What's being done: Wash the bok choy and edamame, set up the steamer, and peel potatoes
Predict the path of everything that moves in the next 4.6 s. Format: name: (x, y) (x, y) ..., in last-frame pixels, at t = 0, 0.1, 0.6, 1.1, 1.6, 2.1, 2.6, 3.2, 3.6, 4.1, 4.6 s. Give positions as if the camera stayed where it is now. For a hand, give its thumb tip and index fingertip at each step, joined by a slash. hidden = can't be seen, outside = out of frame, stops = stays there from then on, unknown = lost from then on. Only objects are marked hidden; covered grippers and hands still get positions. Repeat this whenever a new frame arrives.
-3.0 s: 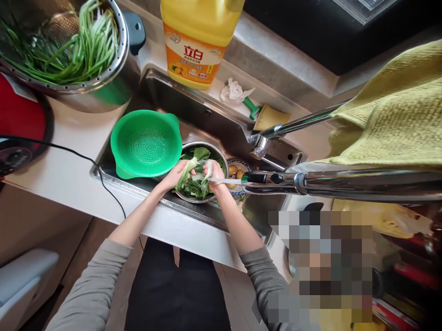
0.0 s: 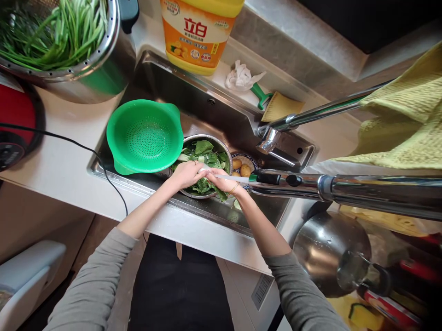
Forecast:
bunch of bok choy: (204, 172) (203, 172) (200, 167) (199, 169) (199, 168) (203, 168) (201, 161) stops
left hand: (206, 172)/(200, 173) (206, 169)/(199, 176) (194, 151)/(191, 164) (202, 129)/(202, 118) (192, 176)/(194, 171) (193, 165)/(193, 165) (199, 168)/(200, 170) (197, 166)/(195, 167) (199, 166)/(198, 169) (196, 164)/(193, 166) (191, 162)/(197, 168)
right hand: (202, 172)/(208, 179) (202, 172)/(207, 180) (199, 166)/(198, 172) (202, 166)/(210, 152) (207, 170)/(206, 159) (208, 164)/(212, 169) unknown

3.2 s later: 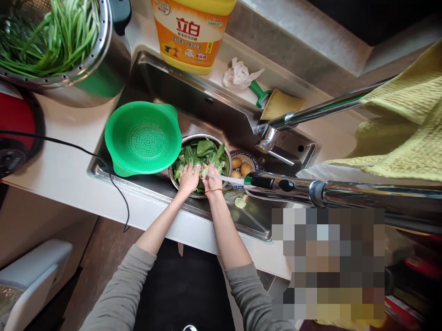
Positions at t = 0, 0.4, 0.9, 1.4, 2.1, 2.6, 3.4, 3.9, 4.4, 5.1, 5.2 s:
bunch of bok choy: (202, 161) (204, 161) (202, 161) (203, 163) (203, 162) (203, 161) (199, 163) (197, 167) (201, 166) (200, 169) (200, 171)
left hand: (196, 166)/(195, 167) (198, 166)/(198, 169) (195, 164)/(193, 166) (190, 162)/(197, 168) (194, 165)/(193, 168) (195, 166)/(191, 170) (201, 181)/(202, 184) (189, 127)/(187, 104) (193, 178)/(199, 159) (196, 169)/(195, 153) (197, 173)/(196, 151)
right hand: (210, 163)/(207, 165) (205, 166)/(197, 167) (210, 164)/(210, 167) (205, 165)/(204, 166) (212, 167)/(211, 167) (205, 170)/(209, 170) unknown

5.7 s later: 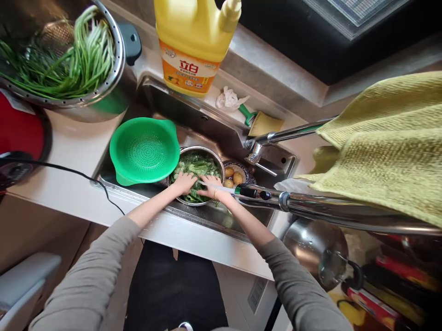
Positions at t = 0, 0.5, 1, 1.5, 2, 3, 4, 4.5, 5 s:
bunch of bok choy: (197, 174) (196, 173) (195, 178) (195, 179) (197, 184) (193, 186) (196, 179) stops
left hand: (190, 188)/(197, 178) (193, 183)/(196, 173) (186, 196)/(191, 193) (200, 175)/(198, 165) (188, 167)/(188, 170) (188, 181)/(184, 190) (191, 173)/(194, 180) (192, 177)/(195, 175) (194, 175)/(193, 169)
right hand: (198, 192)/(199, 176) (199, 187)/(200, 168) (192, 166)/(194, 160) (199, 171)/(197, 179) (200, 179)/(193, 180) (195, 186)/(195, 193) (207, 168)/(202, 174) (195, 175)/(191, 176) (205, 177)/(202, 177)

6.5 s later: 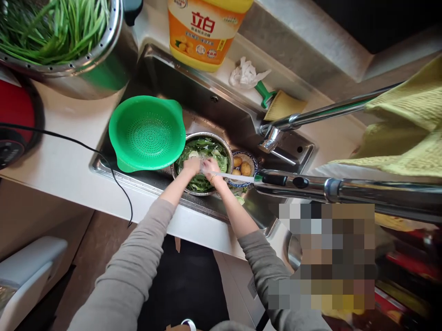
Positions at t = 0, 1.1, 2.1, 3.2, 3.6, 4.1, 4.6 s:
bunch of bok choy: (203, 165) (203, 163) (203, 161) (215, 173) (213, 177) (202, 166) (201, 161)
left hand: (198, 162)/(197, 161) (199, 167)/(197, 167) (207, 173)/(203, 176) (220, 185)/(209, 193) (210, 180)/(200, 191) (199, 170)/(196, 157) (195, 170)/(197, 160)
right hand: (204, 166)/(203, 161) (200, 163)/(199, 169) (205, 172)/(209, 182) (220, 173)/(222, 195) (211, 179)/(211, 198) (208, 171)/(208, 163) (201, 169)/(196, 163)

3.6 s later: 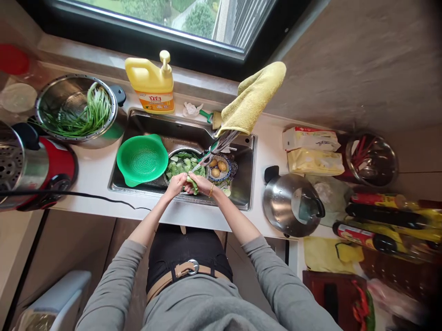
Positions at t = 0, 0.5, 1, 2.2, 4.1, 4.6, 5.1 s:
green plastic colander: (142, 159) (142, 159) (142, 159) (142, 159) (163, 156) (143, 162) (143, 164)
bunch of bok choy: (186, 171) (185, 171) (187, 170) (188, 169) (151, 153) (140, 161) (140, 161)
left hand: (186, 173)/(183, 183) (183, 175)/(180, 167) (184, 178)/(185, 171) (185, 170)/(184, 165) (146, 172)/(139, 157) (128, 176)/(125, 169) (128, 177)/(123, 169)
right hand: (185, 171)/(188, 184) (190, 174)/(190, 169) (189, 176)/(184, 173) (190, 175)/(188, 169) (151, 159)/(165, 136) (179, 165)/(192, 160) unknown

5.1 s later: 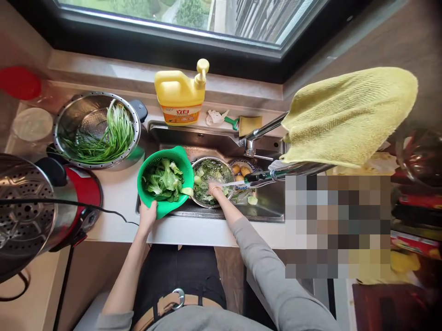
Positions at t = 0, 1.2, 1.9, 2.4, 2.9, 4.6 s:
green plastic colander: (165, 181) hidden (170, 181) (169, 183) (179, 181) (171, 181)
bunch of bok choy: (164, 180) (210, 181) (210, 181) (207, 181) (189, 170) (168, 182)

